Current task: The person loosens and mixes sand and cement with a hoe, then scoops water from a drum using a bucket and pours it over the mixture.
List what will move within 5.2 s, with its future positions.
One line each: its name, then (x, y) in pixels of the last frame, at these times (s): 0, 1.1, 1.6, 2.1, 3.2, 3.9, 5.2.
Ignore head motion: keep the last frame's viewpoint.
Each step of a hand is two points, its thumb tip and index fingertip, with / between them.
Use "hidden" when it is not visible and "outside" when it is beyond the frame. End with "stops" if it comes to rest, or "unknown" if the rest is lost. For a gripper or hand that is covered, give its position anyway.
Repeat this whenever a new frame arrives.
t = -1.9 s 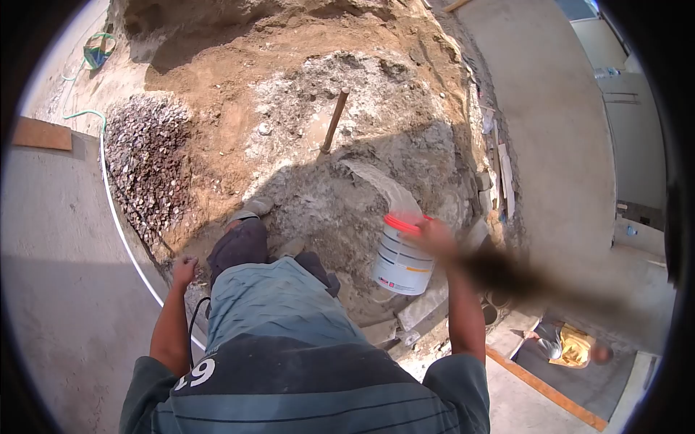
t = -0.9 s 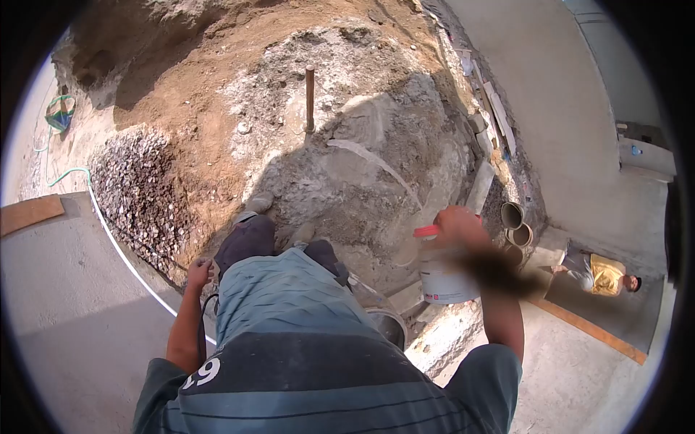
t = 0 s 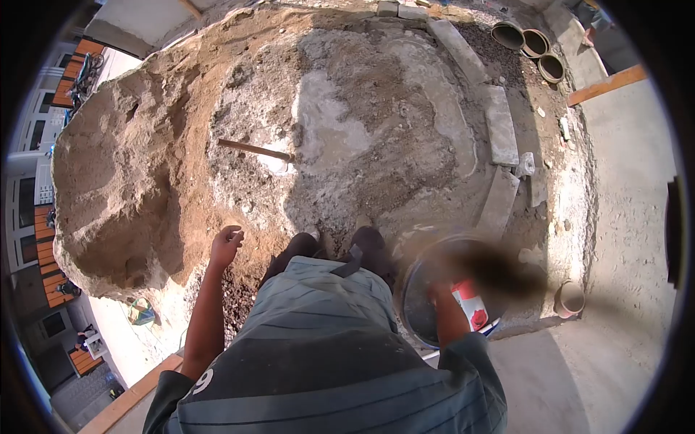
white paint bucket with red rim: (465, 306) (453, 289) (441, 263) (285, 157) (212, 144) (195, 117) (167, 10)
left hand: (241, 234)/(239, 228) (250, 246)/(249, 246) (252, 262)/(254, 264) (248, 307)/(250, 308) (255, 311)/(258, 312) (256, 309)/(260, 310) (255, 291)/(258, 292)
right hand: (432, 296)/(432, 289) (427, 303)/(438, 299) (438, 311)/(449, 299) (307, 162)/(301, 152) (195, 122)/(202, 112) (169, 114)/(185, 91) (177, 37)/(167, 30)

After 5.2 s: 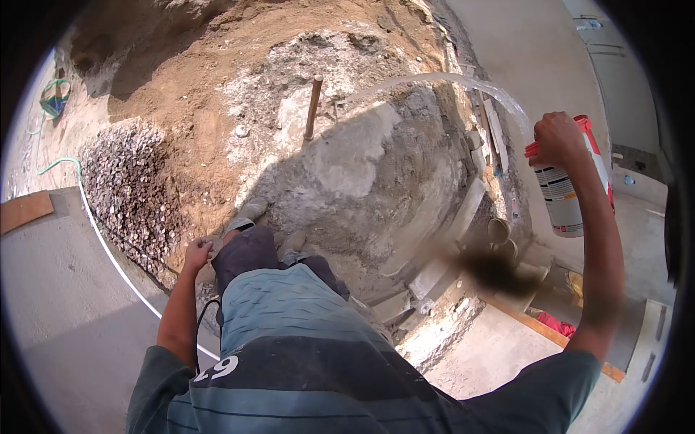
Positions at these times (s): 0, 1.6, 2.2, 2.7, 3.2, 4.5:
white paint bucket with red rim: (570, 179) hidden hidden (336, 344) (359, 359) (424, 312)

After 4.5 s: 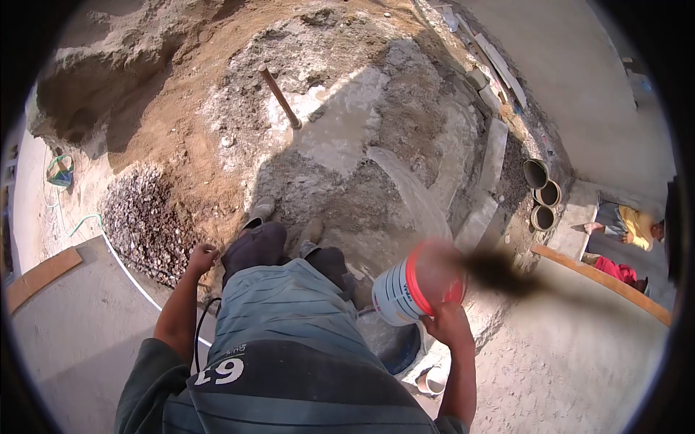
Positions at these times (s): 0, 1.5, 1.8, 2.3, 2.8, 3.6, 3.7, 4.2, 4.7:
white paint bucket with red rim: (417, 285) (453, 297) (481, 281) (535, 283) (415, 374) (366, 338) (364, 335) (362, 323) (369, 343)
left hand: (218, 252)/(215, 251) (219, 241)/(216, 241) (219, 244)/(217, 244) (222, 239)/(220, 239) (216, 208)/(213, 205) (211, 238)/(207, 233) (210, 240)/(205, 236) (243, 199)/(237, 195) (370, 91)/(370, 84)
right hand: (427, 319)/(430, 305) (468, 268)/(476, 268) (495, 245)/(505, 250) (548, 233)/(556, 238) (418, 374)/(431, 359) (358, 324)/(365, 320) (359, 323)/(365, 318) (346, 312)/(349, 307) (361, 332)/(367, 338)

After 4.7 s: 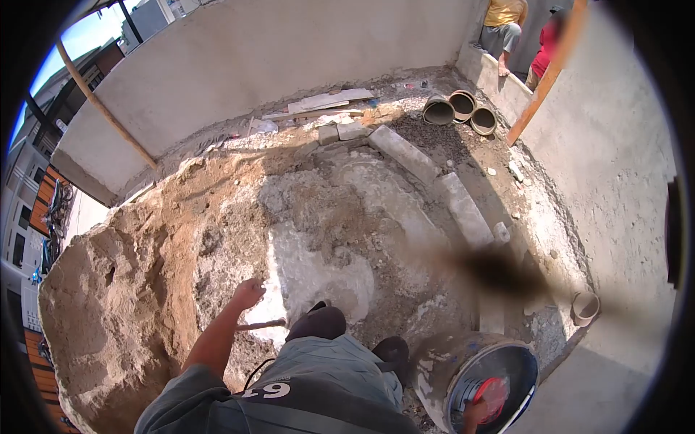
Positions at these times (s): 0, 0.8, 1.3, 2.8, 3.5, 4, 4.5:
white paint bucket with red rim: (482, 399) (454, 325) (355, 265) (321, 234) (334, 234) (310, 216) (346, 223)
left hand: (265, 292)/(261, 285) (264, 298)/(262, 296) (238, 312)/(237, 314) (243, 316)/(243, 318) (244, 305)/(243, 307) (242, 302)/(243, 304) (246, 293)/(248, 295)
right hand: (466, 401)/(477, 398) (454, 364)/(456, 356) (373, 281)/(368, 277) (330, 225)/(331, 223) (336, 225)/(336, 224) (310, 196)/(310, 199) (340, 196)/(348, 199)

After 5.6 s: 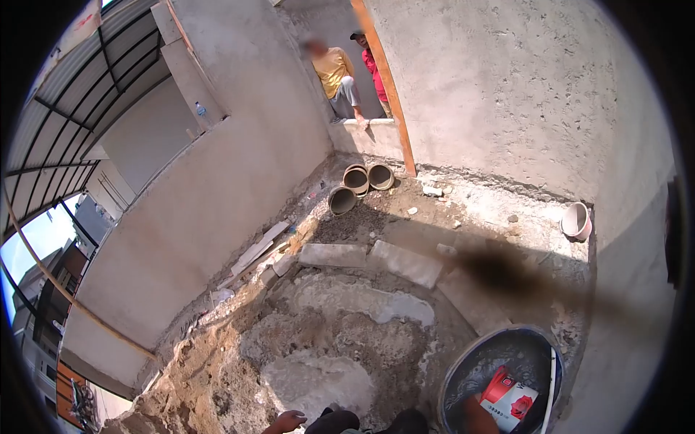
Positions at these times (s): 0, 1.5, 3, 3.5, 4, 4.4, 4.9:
white paint bucket with red rim: (506, 399) (478, 400) (477, 407) (471, 408) (333, 382) (262, 351) (257, 343)
left hand: (306, 419)/(303, 416) (300, 431)/(298, 422) outside (273, 430)/(276, 433) (271, 427)/(271, 425) (223, 423)/(226, 424) outside
right hand: (468, 414)/(469, 404) (452, 409)/(460, 398) (458, 412)/(463, 408) (465, 421)/(475, 410) (336, 406)/(334, 388) (269, 366)/(265, 357) (265, 346)/(262, 346)

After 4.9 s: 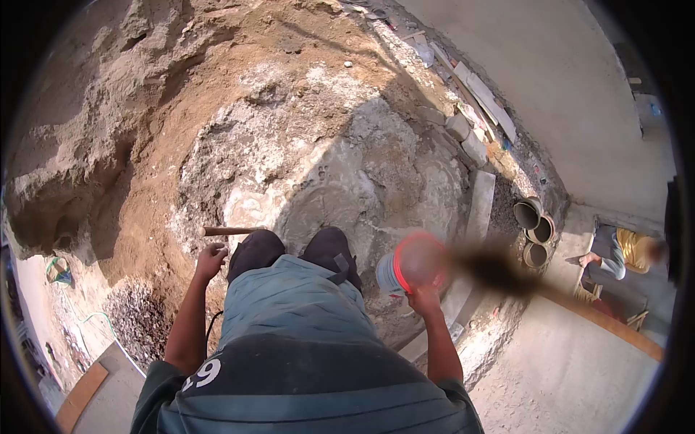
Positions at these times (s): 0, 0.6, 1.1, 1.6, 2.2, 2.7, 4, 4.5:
white paint bucket with red rim: (412, 267) (413, 242) (416, 254) (421, 239) (426, 199) (418, 156) (370, 387) (296, 424)
left hand: (226, 250)/(223, 247) (239, 260)/(235, 257) (242, 269)/(238, 267) (240, 274)/(236, 271) (240, 285)/(237, 283) (245, 292)/(243, 292) (230, 236)/(229, 235) (342, 198)/(344, 194)
right hand: (409, 293)/(409, 285) (415, 261)/(414, 251) (423, 266)/(419, 254) (431, 237)/(427, 227) (435, 183)/(431, 177) (417, 131)/(415, 130) (356, 385)/(368, 375) (291, 430)/(297, 432)

